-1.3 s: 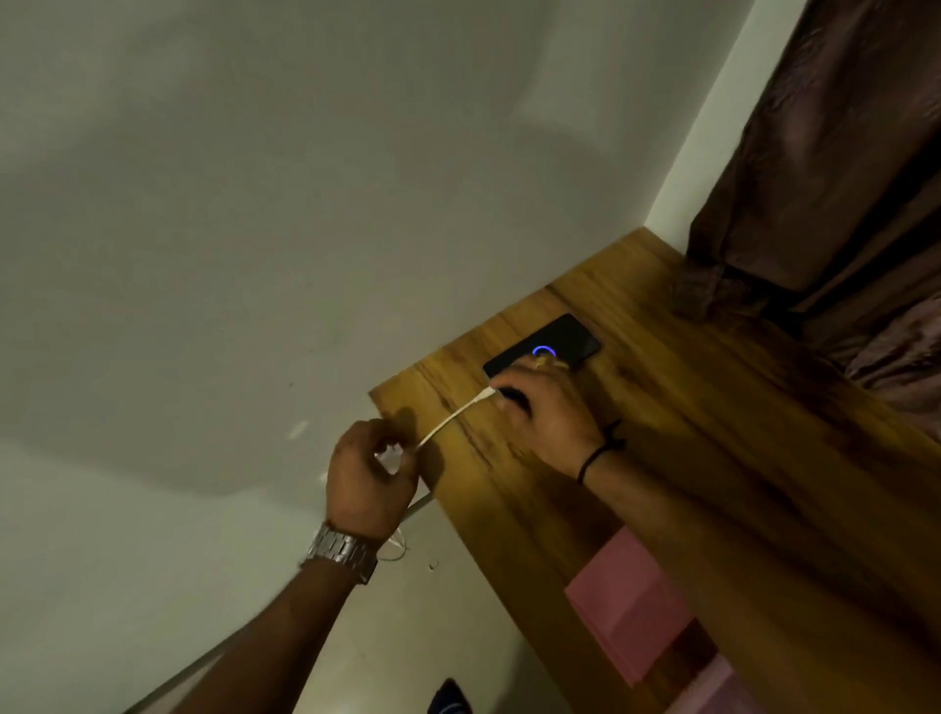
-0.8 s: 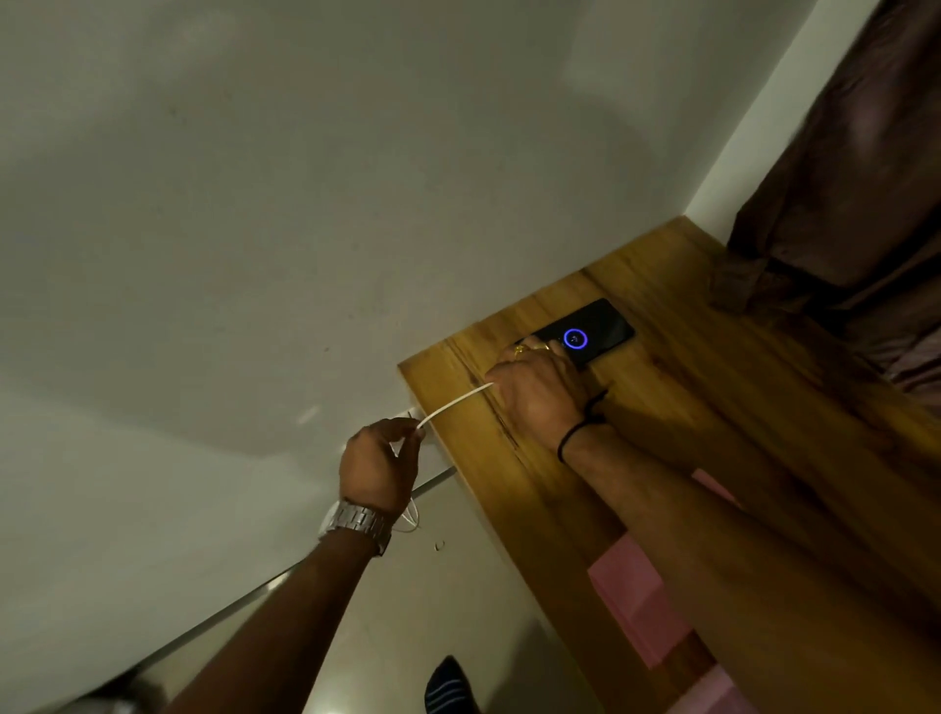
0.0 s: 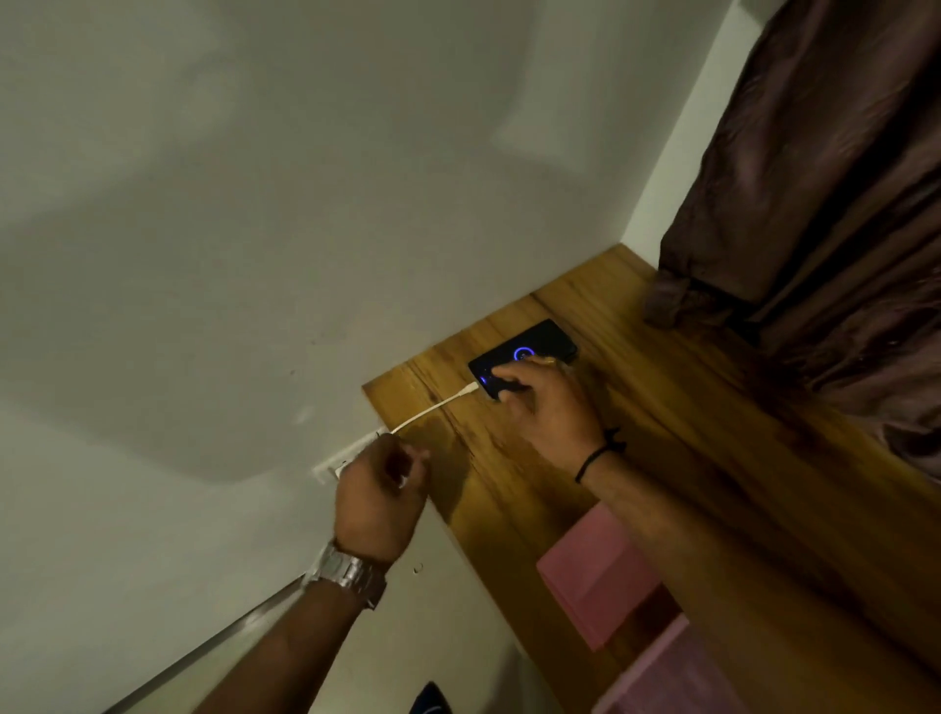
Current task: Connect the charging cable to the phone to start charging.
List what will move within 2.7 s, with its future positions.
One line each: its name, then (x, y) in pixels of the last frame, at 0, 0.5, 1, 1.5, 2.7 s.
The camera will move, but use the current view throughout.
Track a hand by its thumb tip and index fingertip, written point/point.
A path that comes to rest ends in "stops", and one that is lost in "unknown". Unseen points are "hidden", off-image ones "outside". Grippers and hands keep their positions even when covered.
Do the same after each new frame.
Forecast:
pink cloth: (601, 573) (619, 553) (655, 531) (767, 684) (693, 604)
pink plastic basket: (676, 683) (676, 683) (676, 683) outside (661, 585)
left hand: (422, 454)/(418, 460) (577, 576)/(535, 532) (620, 554)/(603, 537) (613, 684)/(602, 653) (593, 573)/(570, 557)
right hand: (506, 395)/(495, 370) (643, 517)/(657, 509) (678, 490)/(679, 462) (791, 608)/(745, 573) (637, 665)/(630, 609)

